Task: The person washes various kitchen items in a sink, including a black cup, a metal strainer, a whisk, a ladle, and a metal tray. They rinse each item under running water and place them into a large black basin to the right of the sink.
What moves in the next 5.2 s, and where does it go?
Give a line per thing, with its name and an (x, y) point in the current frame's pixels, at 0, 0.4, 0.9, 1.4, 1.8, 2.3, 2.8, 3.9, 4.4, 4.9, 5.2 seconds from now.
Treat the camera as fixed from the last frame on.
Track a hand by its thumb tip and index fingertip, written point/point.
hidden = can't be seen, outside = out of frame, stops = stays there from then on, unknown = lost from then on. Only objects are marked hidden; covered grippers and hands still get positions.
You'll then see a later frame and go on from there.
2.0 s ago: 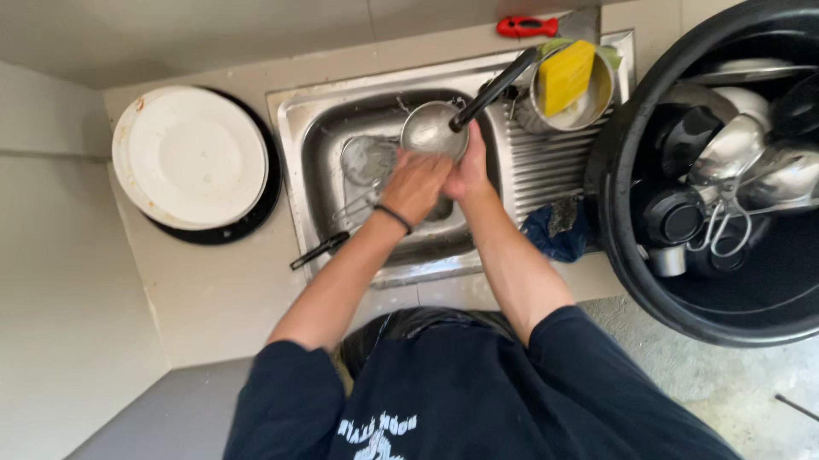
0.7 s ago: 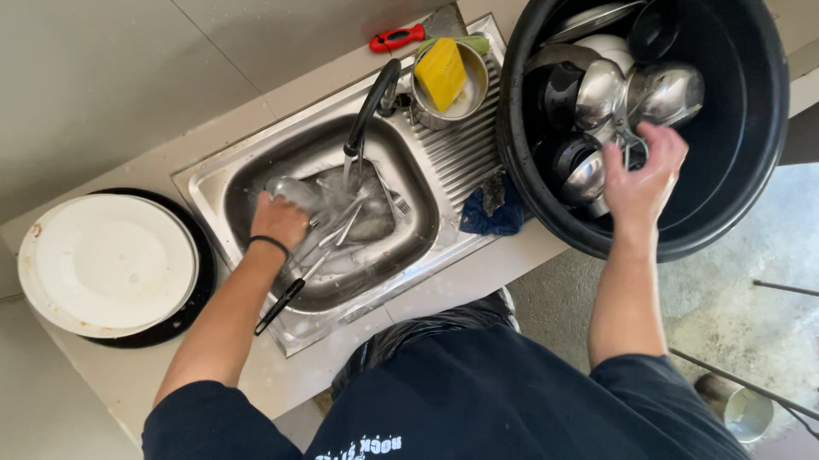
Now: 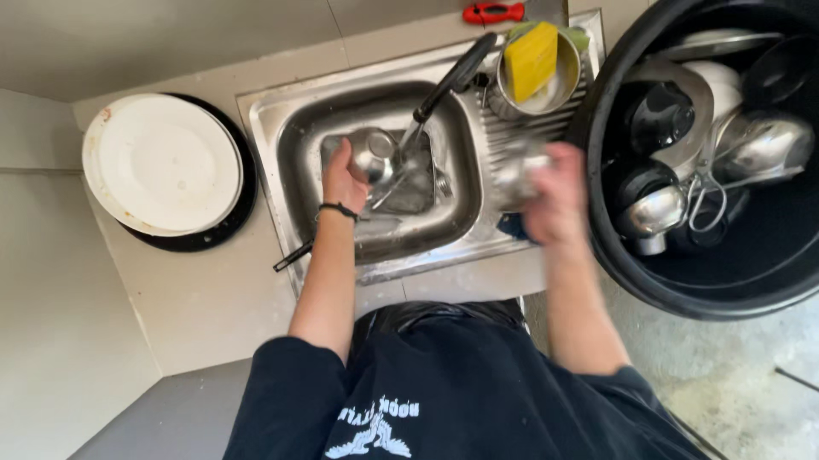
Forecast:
wide steel bowl: (522, 175) (412, 121) (622, 127) (720, 198) stops
small steel bowl: (372, 153) (372, 197) (417, 135) (416, 138) (437, 159) (413, 160) (417, 155) (395, 118) (409, 117) (422, 138) (431, 139)
left hand: (343, 143)/(349, 145) (359, 186)/(358, 187) (421, 142)/(407, 122) (389, 121)/(398, 115) (405, 134)/(428, 143) (391, 137)/(417, 145) (398, 140)/(427, 142) (355, 111)/(397, 109) (385, 114)/(398, 116) (360, 179)/(377, 160) (369, 213)/(369, 177)
right hand: (536, 169)/(548, 145) (440, 95)/(417, 108) (582, 151)/(659, 126) (529, 208)/(537, 191) (445, 174)/(450, 147) (408, 143)/(407, 136) (413, 156)/(418, 145) (371, 173)/(369, 148) (416, 122)/(415, 107) (471, 114)/(410, 116) (415, 147)/(432, 109)

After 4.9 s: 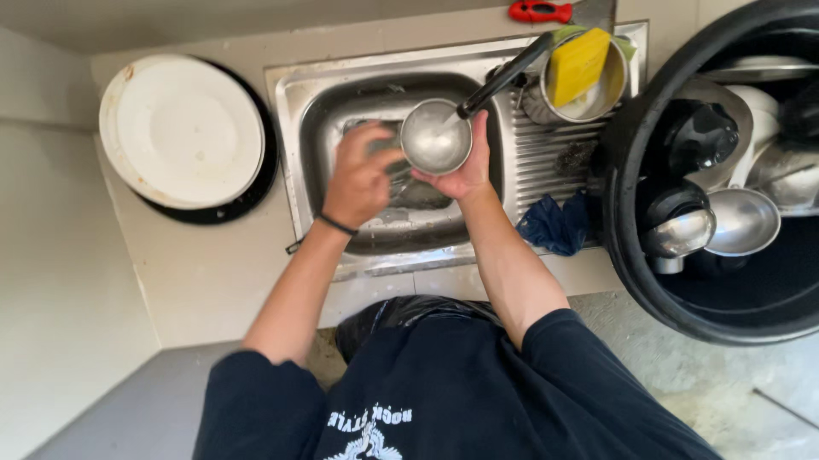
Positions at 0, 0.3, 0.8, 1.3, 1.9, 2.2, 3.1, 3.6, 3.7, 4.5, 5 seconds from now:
small steel bowl: (436, 137) (446, 138) (718, 200) (700, 272) stops
long steel tongs: hidden (398, 188) (400, 182) (444, 133) (446, 168) (451, 165) (467, 173) (468, 175) (465, 177) (463, 187) (462, 184)
left hand: (377, 174)/(396, 156) (379, 209)/(381, 173) (383, 184)/(384, 182) (432, 120)/(436, 122) (423, 123)/(425, 121) (417, 118)/(425, 122) (428, 143)/(429, 152) stops
right hand: (490, 115)/(428, 114) (433, 145)/(450, 108) (697, 186)/(713, 180) (459, 180)/(462, 170) (465, 209)/(467, 193) (474, 209)/(482, 190) (503, 217)/(512, 191) (501, 218)/(510, 192) (499, 221)/(506, 195) stops

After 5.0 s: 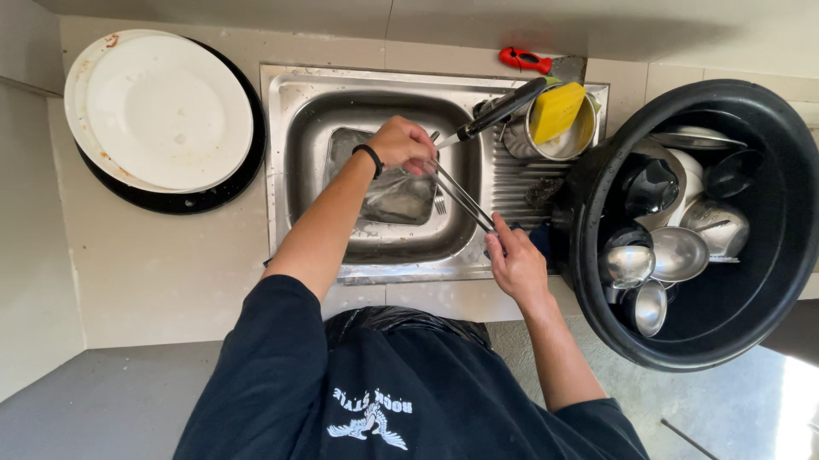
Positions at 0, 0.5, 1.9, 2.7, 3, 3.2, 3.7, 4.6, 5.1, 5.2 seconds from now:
long steel tongs: (461, 194) (457, 193) (460, 183) (417, 101) (441, 170) (447, 183) (444, 183) (455, 187) (462, 189) (463, 190)
left hand: (428, 153)/(431, 155) (436, 146)/(444, 136) (435, 143)/(437, 141) (409, 123)/(405, 119) (424, 109)/(429, 106) (436, 131)/(440, 124) (430, 126)/(437, 137) (431, 141)/(437, 138) (438, 145)/(442, 143) (440, 144)/(444, 145)
right hand: (488, 237)/(496, 214) (483, 240)/(489, 219) (478, 228)/(481, 207) (418, 149)/(419, 157) (438, 213)/(443, 219) (439, 227)/(442, 237) (442, 229)/(446, 238) (475, 228)/(480, 213) (489, 235)/(491, 218) (489, 236)/(491, 221)

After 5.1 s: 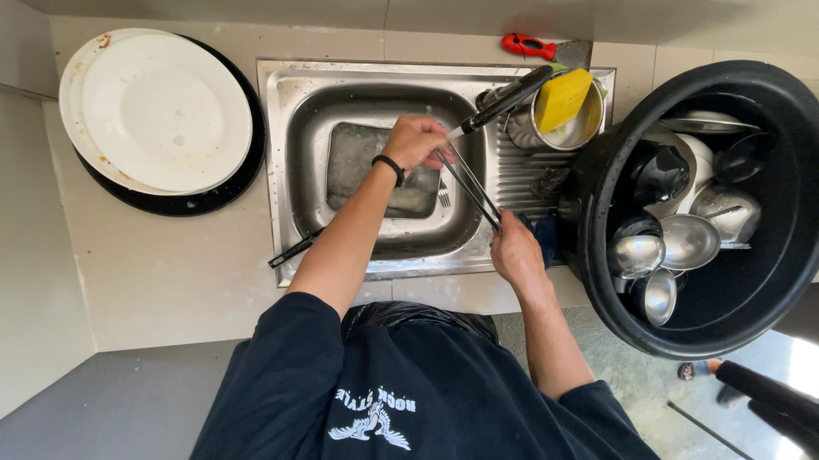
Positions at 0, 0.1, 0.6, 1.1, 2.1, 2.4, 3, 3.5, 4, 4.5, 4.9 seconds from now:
long steel tongs: (470, 184) (471, 185) (419, 114) (454, 149) (707, 176) stops
serrated steel tongs: hidden hidden hidden hidden (436, 131) (440, 132) (457, 168) (409, 95) (481, 183) (718, 151) (722, 155)
steel spatula with black handle: (310, 240) (310, 240) (310, 240) (310, 240) (310, 240) (310, 240) (310, 240) (310, 240) (310, 240) (419, 201) (496, 147)
left hand: (445, 140)/(449, 138) (447, 138)/(451, 139) (415, 132)/(420, 127) (446, 115)/(450, 121) (441, 119)/(443, 138) (434, 124)/(428, 113) (438, 136)/(440, 127) (414, 108)/(416, 108) (408, 130)/(404, 143) (369, 234)/(364, 234) (427, 169)/(424, 163)
right hand: (498, 230)/(500, 213) (498, 231)/(500, 217) (423, 158)/(428, 159) (457, 198)/(459, 198) (434, 188)/(461, 147) (432, 175)/(431, 172) (453, 201)/(463, 197) (420, 124)/(427, 115) (486, 218)/(498, 208) (650, 203)/(673, 187) (444, 241)/(451, 207)

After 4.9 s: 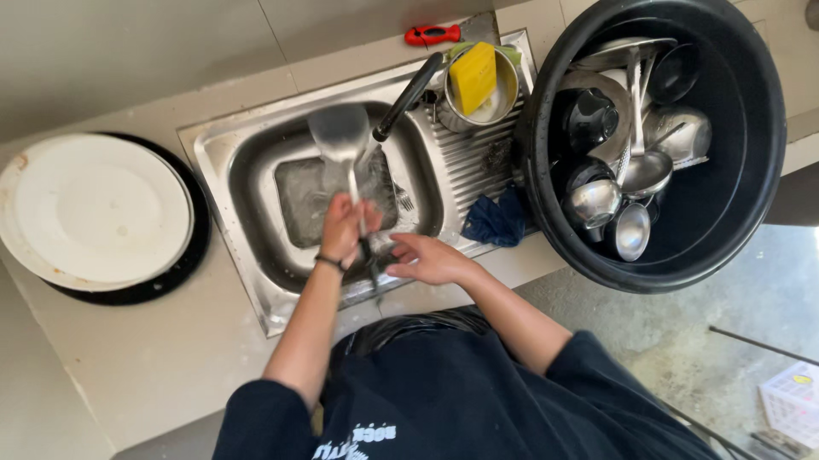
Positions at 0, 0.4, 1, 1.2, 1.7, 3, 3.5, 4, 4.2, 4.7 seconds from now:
steel spatula with black handle: (354, 198) (324, 112) (399, 226) (379, 211) (643, 153) (626, 160) stops
white rice paddle: hidden hidden hidden hidden hidden hidden (355, 165) (408, 183) (586, 159) (645, 124)
left hand: (361, 206)/(357, 201) (359, 138)/(359, 132) (347, 147)/(348, 164) (338, 161)/(328, 151) (337, 207)/(332, 202) (343, 196)/(325, 190) (359, 166)/(343, 172) (333, 155)/(337, 158) (351, 206)/(345, 195) (347, 206)/(346, 205)
right hand: (392, 273)/(393, 236) (359, 166)/(360, 159) (441, 271)/(441, 253) (441, 268)/(434, 246) (630, 261)/(648, 233) (334, 154)/(343, 163) (357, 200)/(358, 202) (415, 216)/(411, 216) (565, 206)/(567, 195) (460, 214)/(461, 201)

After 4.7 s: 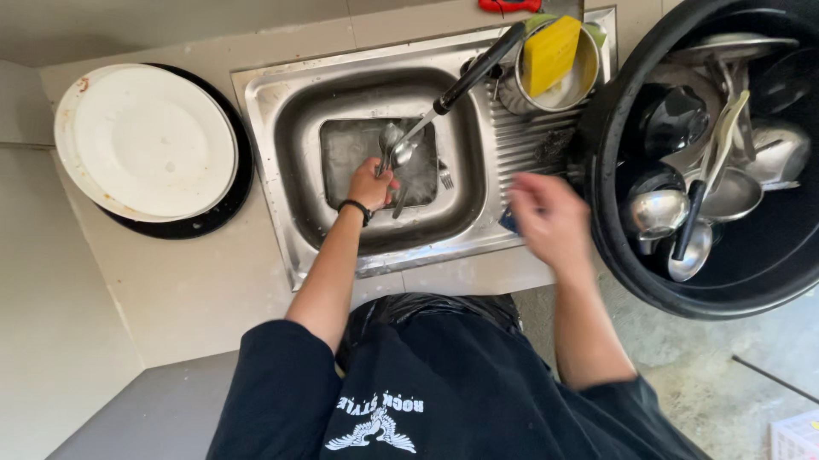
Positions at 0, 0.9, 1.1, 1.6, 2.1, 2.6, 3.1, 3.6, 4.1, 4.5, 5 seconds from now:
bunch of spoons and forks: (392, 157) (399, 120) (423, 120) (426, 117) (425, 119) (434, 130) (434, 129) (396, 95) (406, 141) (416, 161) (406, 152)
left hand: (393, 169)/(391, 167) (406, 145)/(409, 147) (423, 143)/(426, 152) (420, 92)/(419, 88) (422, 90)/(416, 93) (423, 83)/(422, 90) (454, 89)/(442, 78) (406, 85)/(388, 52) (397, 74)/(401, 94) (389, 105)/(389, 113) (415, 127)/(433, 139)
right hand: (519, 198)/(522, 183) (399, 93)/(402, 73) (435, 77)/(434, 82) (434, 120)/(429, 132) (434, 129)/(435, 136) (437, 128)/(439, 118) (421, 143)/(419, 129) (412, 104)/(405, 109) (411, 153)/(405, 156) (407, 159)/(406, 168) (418, 164)/(418, 152)

